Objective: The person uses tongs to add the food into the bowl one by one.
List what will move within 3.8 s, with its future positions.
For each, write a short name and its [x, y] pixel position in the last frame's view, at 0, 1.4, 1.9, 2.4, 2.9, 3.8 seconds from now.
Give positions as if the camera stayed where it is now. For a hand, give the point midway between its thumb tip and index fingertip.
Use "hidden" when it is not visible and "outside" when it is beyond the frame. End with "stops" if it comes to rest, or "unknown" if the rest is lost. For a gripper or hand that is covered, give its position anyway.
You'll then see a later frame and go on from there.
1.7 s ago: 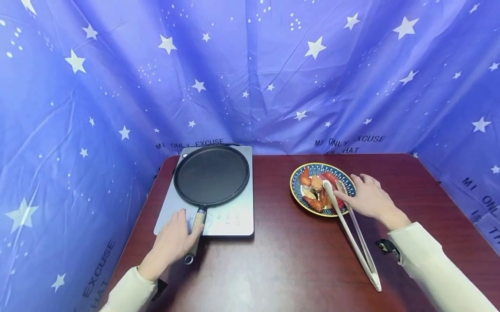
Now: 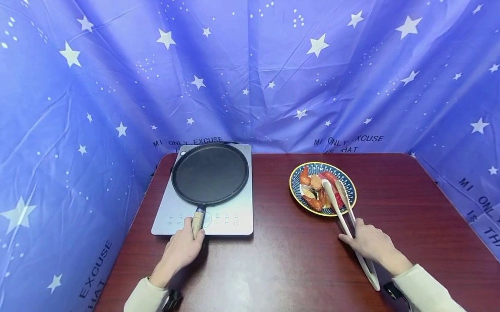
cream kitchen tongs: [351, 228] [369, 201] [363, 198] [357, 192] stops
right hand: [358, 235] [383, 213] [378, 211] [376, 205] stops

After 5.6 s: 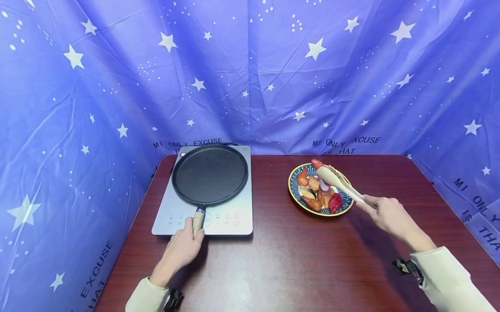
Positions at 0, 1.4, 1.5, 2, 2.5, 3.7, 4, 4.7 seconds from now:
cream kitchen tongs: [351, 191] [311, 182] [305, 181] [274, 178] [254, 178] [238, 175] [237, 173] [234, 166]
red sausage: [320, 167] [279, 159] [273, 159] [241, 161] [225, 166] [213, 164] [212, 163] [211, 157]
right hand: [366, 201] [331, 198] [326, 198] [294, 192] [275, 190] [256, 184] [255, 182] [249, 174]

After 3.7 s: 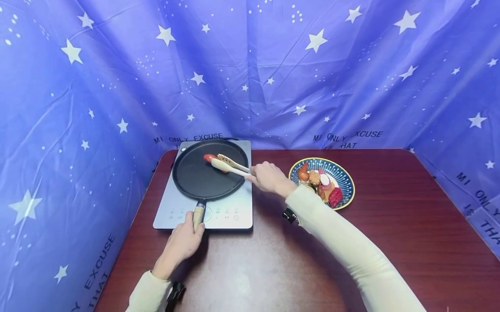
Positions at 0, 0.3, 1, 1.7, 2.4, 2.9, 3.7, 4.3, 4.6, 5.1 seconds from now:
cream kitchen tongs: [238, 170] [237, 168] [234, 161] [230, 158] [229, 157] [231, 155] [274, 150] [322, 166] [333, 174] [338, 188]
right hand: [256, 179] [254, 177] [249, 169] [245, 166] [243, 165] [246, 162] [290, 161] [333, 172] [347, 183] [353, 197]

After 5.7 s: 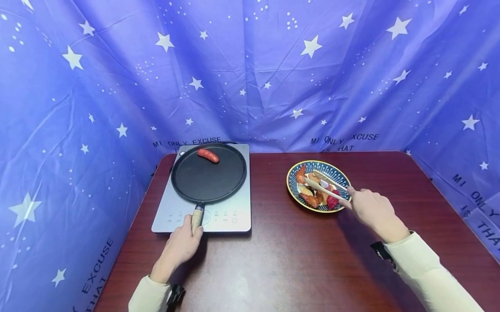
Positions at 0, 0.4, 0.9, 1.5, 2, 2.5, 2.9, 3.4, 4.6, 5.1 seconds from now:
golden fried chicken piece: [314, 179] [317, 178] [319, 175] [320, 174] [318, 174] [318, 173] [317, 172] [316, 171] [311, 168] [304, 165]

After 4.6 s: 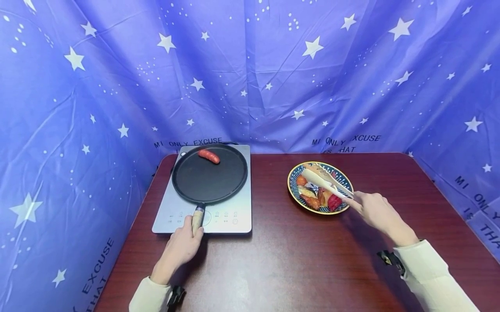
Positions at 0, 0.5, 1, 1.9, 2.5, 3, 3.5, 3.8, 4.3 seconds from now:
cream kitchen tongs: [337, 190] [331, 186] [304, 177] [254, 186] [246, 187] [241, 188] [238, 186] [235, 185] [233, 184]
golden fried chicken piece: [312, 169] [305, 166] [275, 161] [226, 174] [221, 177] [218, 178] [214, 177] [213, 177] [210, 175]
right hand: [356, 203] [352, 200] [324, 192] [272, 197] [264, 198] [259, 198] [256, 197] [254, 195] [251, 194]

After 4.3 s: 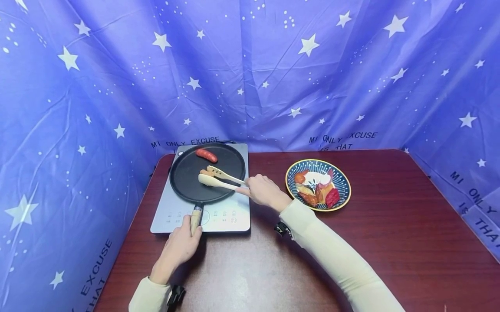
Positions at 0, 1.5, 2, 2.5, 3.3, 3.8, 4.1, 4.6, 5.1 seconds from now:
cream kitchen tongs: [230, 183] [224, 177] [222, 175] [220, 173] [216, 170] [214, 168] [214, 168] [215, 169] [218, 170]
golden fried chicken piece: [208, 174] [204, 170] [202, 168] [202, 165] [198, 163] stops
right hand: [249, 193] [241, 186] [239, 184] [237, 182] [232, 178] [229, 177] [228, 176] [230, 178] [233, 177]

